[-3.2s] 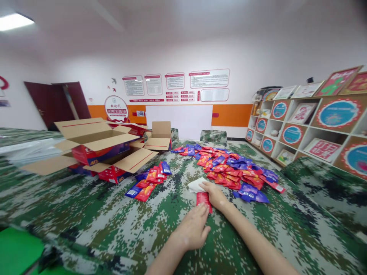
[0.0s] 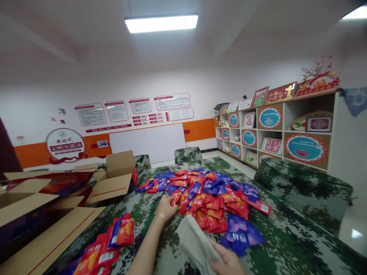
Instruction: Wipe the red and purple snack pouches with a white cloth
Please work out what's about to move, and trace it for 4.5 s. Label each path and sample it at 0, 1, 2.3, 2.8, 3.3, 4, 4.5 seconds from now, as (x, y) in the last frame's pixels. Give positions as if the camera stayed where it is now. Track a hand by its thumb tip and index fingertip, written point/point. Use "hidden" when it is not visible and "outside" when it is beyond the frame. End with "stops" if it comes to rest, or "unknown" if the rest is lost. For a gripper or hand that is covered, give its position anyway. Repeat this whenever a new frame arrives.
white cloth: hidden outside (164, 260) (174, 236) (196, 238) (171, 250) (160, 259)
red snack pouch: (175, 198) outside outside outside outside outside outside
left hand: (175, 205)/(175, 202) outside outside outside outside/(166, 263) outside outside

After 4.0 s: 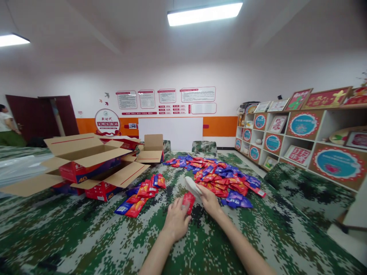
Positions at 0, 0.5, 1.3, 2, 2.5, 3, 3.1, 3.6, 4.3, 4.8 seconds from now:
white cloth: (193, 188) (184, 194) (182, 198) (196, 194) (203, 197) (202, 196) (202, 196) (206, 192) (217, 185) (191, 199)
red snack pouch: (188, 202) (184, 207) (184, 207) (189, 202) (184, 191) (163, 177) stops
red snack pouch: hidden hidden hidden hidden hidden hidden hidden hidden (203, 187) (197, 210)
left hand: (190, 219)/(191, 204) (191, 226)/(191, 210) (191, 226)/(192, 210) (197, 216)/(189, 198) (181, 196)/(183, 195) (164, 176)/(165, 177) (164, 177)/(164, 179) (187, 190)/(188, 181) (205, 200)/(206, 189) (198, 229)/(200, 210)
right hand: (203, 198)/(196, 185) (195, 203)/(186, 196) (193, 208)/(185, 201) (203, 199)/(197, 188) (208, 203)/(206, 191) unknown

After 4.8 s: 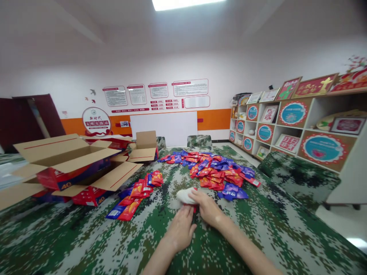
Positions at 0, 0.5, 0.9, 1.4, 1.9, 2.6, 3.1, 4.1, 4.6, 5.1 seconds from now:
white cloth: (186, 196) (188, 185) (182, 199) (188, 183) (204, 190) (176, 204) (182, 196) (190, 185) (199, 195) (200, 194)
red snack pouch: (193, 208) (189, 203) (193, 207) (189, 202) (191, 192) (180, 194) (183, 201) (184, 199) (176, 190) (160, 179)
left hand: (195, 227)/(196, 208) (194, 226)/(194, 208) (195, 226)/(196, 210) (194, 227)/(195, 209) (191, 202)/(188, 187) (191, 228)/(193, 212) (188, 229)/(190, 212) (195, 221)/(189, 199) (177, 204)/(179, 204) (162, 179)/(163, 180)
right hand: (201, 206)/(190, 195) (195, 190)/(188, 186) (194, 204)/(184, 196) (196, 189)/(189, 185) (209, 198)/(206, 185) (189, 209)/(179, 201) unknown

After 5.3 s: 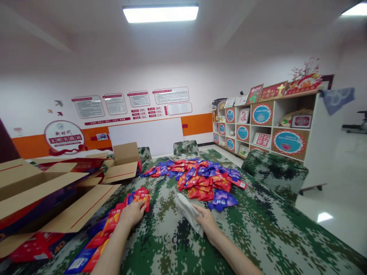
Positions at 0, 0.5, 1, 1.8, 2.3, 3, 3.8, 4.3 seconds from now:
white cloth: (189, 212) (196, 203) (196, 198) (197, 203) (194, 206) (167, 223) (168, 234) (170, 207)
red snack pouch: hidden hidden (182, 176) (174, 221) (177, 226) (176, 222) (174, 217) (176, 228)
left hand: (143, 206)/(145, 203) (184, 197)/(182, 183) (189, 181)/(190, 181) (172, 230)/(172, 219) (182, 252)/(181, 230) (187, 261)/(185, 233) (186, 260)/(187, 238) (188, 261)/(185, 231)
right hand: (195, 219)/(188, 203) (201, 210)/(196, 194) (202, 205)/(197, 191) (204, 211)/(200, 195) (200, 213)/(195, 197) (180, 233)/(169, 228) (182, 247)/(170, 237) (182, 211)/(172, 205)

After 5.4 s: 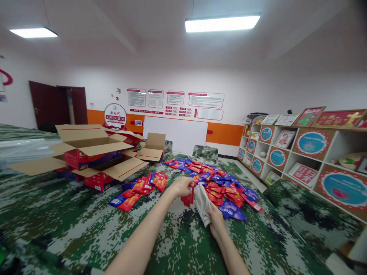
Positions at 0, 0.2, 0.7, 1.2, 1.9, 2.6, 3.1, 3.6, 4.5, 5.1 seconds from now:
white cloth: (202, 203) (203, 203) (197, 198) (175, 211) (181, 195) (184, 196) (196, 202) (202, 204) (204, 200) (210, 196)
red snack pouch: (189, 196) (193, 191) (184, 212) (187, 204) (182, 214) (183, 214) (185, 212) (156, 185) (143, 194) (143, 194)
left hand: (189, 193)/(192, 190) (190, 200)/(194, 202) (183, 233)/(189, 218) (182, 235)/(186, 227) (181, 235)/(187, 220) (181, 236)/(188, 218) (185, 225)/(190, 206) (154, 195)/(159, 187) (169, 202)/(173, 192) unknown
right hand: (206, 209)/(205, 197) (207, 211)/(206, 198) (204, 212)/(198, 198) (184, 226)/(175, 213) (188, 208)/(182, 198) (189, 205)/(185, 198) (202, 212)/(198, 196) (205, 213)/(203, 198) (207, 209)/(206, 194) unknown

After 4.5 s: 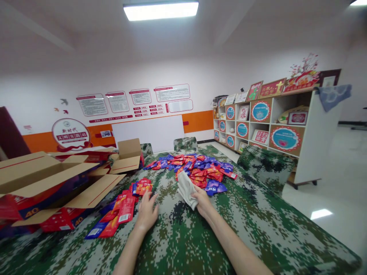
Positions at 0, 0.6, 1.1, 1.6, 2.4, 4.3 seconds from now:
white cloth: (187, 189) (191, 184) (195, 179) (203, 194) (178, 192) (196, 193)
purple snack pouch: hidden hidden (191, 193) (170, 208) (170, 207) (186, 207)

